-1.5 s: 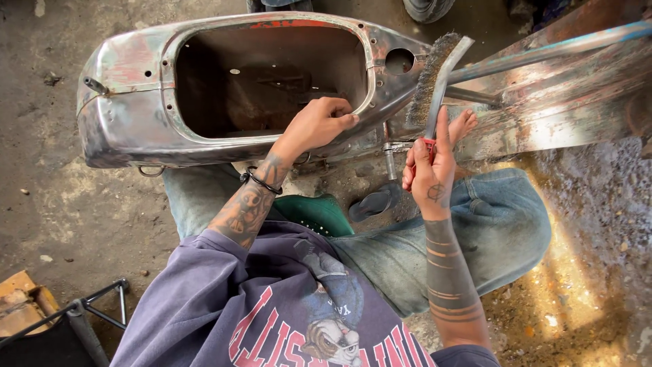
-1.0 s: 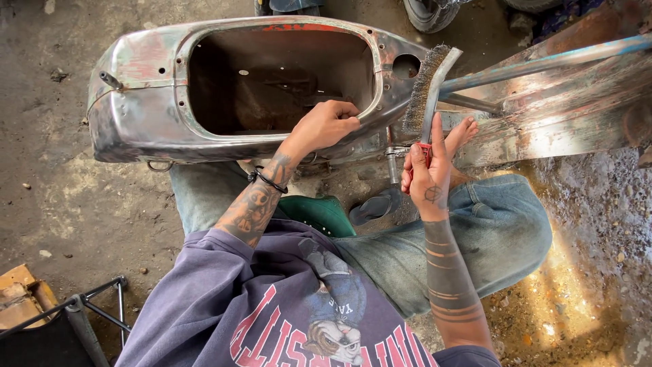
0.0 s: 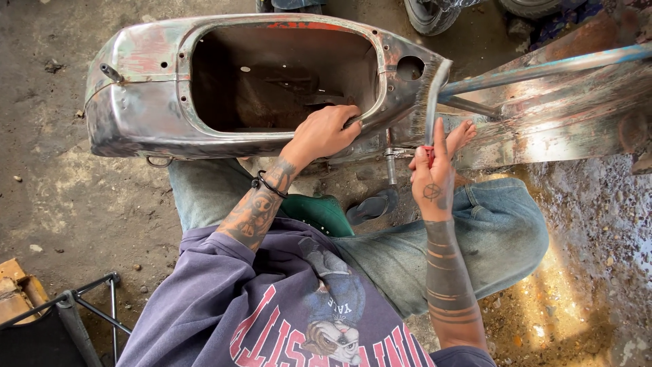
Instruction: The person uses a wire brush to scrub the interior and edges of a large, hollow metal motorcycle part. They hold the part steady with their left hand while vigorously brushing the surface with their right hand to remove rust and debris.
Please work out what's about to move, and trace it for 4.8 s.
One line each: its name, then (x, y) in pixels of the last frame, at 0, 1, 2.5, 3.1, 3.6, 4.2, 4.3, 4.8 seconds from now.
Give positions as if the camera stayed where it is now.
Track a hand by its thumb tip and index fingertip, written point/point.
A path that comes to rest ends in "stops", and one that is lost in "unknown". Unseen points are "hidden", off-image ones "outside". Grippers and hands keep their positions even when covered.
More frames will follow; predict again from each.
wire brush with red handle: (432, 110) (459, 92) (417, 61) (408, 73) (407, 81) (396, 93) (399, 83) (397, 89)
hollow metal scooter body frame: (346, 85) (351, 77) (350, 106) (357, 102) (354, 104) stops
left hand: (359, 124)/(356, 116) (365, 131)/(351, 120) (300, 35)/(278, 39) (298, 35)/(282, 38) stops
right hand: (420, 148)/(444, 116) (452, 131)/(467, 96) (421, 68)/(432, 59) (416, 83)/(427, 72) (425, 76)/(439, 69) (413, 86)/(431, 76) (408, 94)/(426, 84) (415, 81)/(431, 73)

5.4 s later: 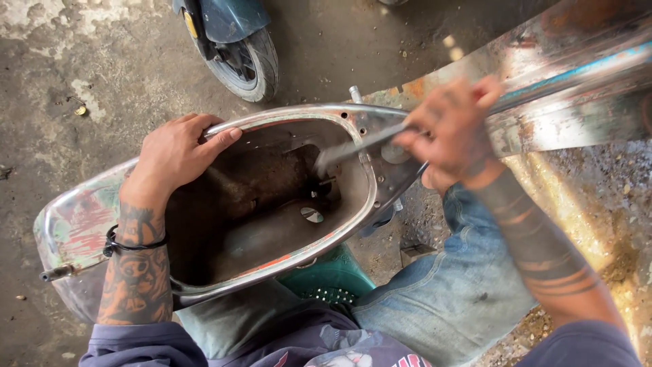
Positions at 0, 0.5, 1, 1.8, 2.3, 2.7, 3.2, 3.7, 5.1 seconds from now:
wire brush with red handle: (383, 137) (373, 114) (359, 151) (378, 119) (382, 109) (373, 126) (374, 114) (362, 143) (457, 27)
right hand: (394, 130)/(423, 115) (382, 127)/(401, 108) (371, 150)/(392, 130) (385, 122)/(411, 104) (385, 123)/(409, 103) (384, 125)/(413, 107) (381, 127)/(404, 116) (371, 153)/(392, 137) (469, 54)/(490, 49)

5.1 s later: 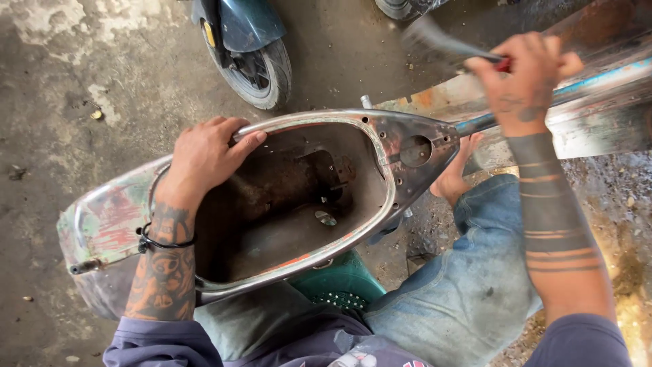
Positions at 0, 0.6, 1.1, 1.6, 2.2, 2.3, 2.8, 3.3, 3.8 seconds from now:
wire brush with red handle: (464, 48) (499, 29) (481, 37) (445, 66) (406, 98) (457, 63) (428, 83) (402, 107) (403, 103)
left hand: (260, 136)/(247, 127) (335, 160)/(348, 110) (342, 167)/(370, 120) (333, 139)/(332, 89) (282, 111)/(268, 114) (283, 107)/(269, 112) (284, 106)/(266, 117) stops
right hand: (474, 73)/(494, 69) (515, 55)/(517, 59) (492, 54)/(507, 59) (468, 86)/(484, 77) (418, 105)/(440, 91) (463, 88)/(479, 69) (449, 97)/(466, 85) (411, 120)/(436, 104) (419, 104)/(433, 92)

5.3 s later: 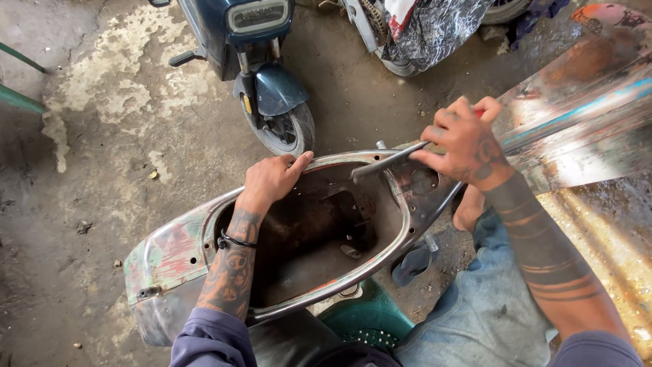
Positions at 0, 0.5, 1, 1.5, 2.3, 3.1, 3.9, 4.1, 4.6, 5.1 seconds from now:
wire brush with red handle: (404, 154) (386, 172) (385, 176) (401, 150) (383, 179) (400, 159) (386, 175) (395, 163) (390, 158) (386, 168)
right hand: (413, 157)/(430, 144) (398, 173)/(412, 158) (396, 181)/(409, 163) (407, 155)/(425, 141) (392, 184)/(409, 165) (410, 162)/(429, 147) (395, 180)/(409, 162) (405, 168)/(424, 154) (399, 165)/(419, 151) (394, 173)/(413, 158)

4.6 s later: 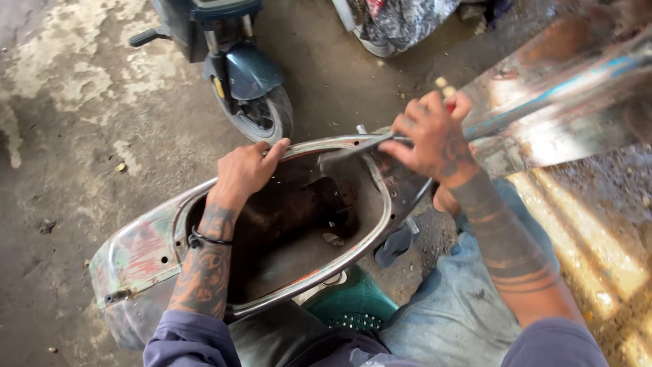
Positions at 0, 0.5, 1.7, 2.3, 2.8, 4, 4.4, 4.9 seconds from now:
wire brush with red handle: (372, 143) (368, 153) (379, 137) (369, 150) (368, 162) (368, 162) (372, 143) (413, 128)
right hand: (381, 149)/(401, 134) (376, 158)/(395, 141) (386, 143)/(407, 130) (378, 154)/(394, 139) (379, 166)/(392, 153) (380, 165)/(391, 151) (384, 146)/(398, 135) (420, 137)/(441, 129)

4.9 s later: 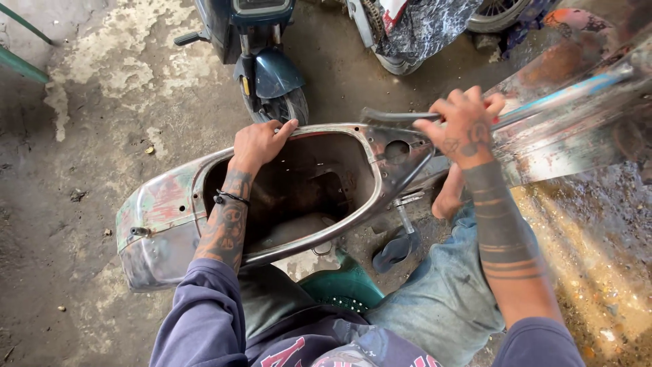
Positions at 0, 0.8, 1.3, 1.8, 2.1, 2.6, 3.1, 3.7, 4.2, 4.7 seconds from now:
wire brush with red handle: (410, 118) (408, 152) (423, 150) (425, 149) (418, 162) (417, 149) (418, 142) (421, 137) (388, 163) (424, 130)
hollow metal scooter body frame: (344, 181) (340, 179) (342, 176) (343, 176) (340, 173) (341, 171) (341, 170) (340, 170) (340, 172) (342, 166)
left hand: (294, 123)/(281, 135) (343, 236)/(324, 215) (340, 235)/(325, 209) (341, 235)/(328, 208) (341, 234)/(327, 208) (342, 233)/(329, 208) (344, 233)/(329, 208) (344, 234)/(322, 230) (340, 234)/(327, 220) (336, 232)/(323, 222)
right hand: (415, 126)/(434, 120) (412, 161)/(429, 151) (431, 162)/(448, 156) (436, 169)/(448, 165) (437, 185)/(427, 170) (419, 190)/(429, 154) (423, 185)/(433, 143) (423, 179)/(436, 138) (398, 192)/(398, 175) (428, 173)/(435, 135)

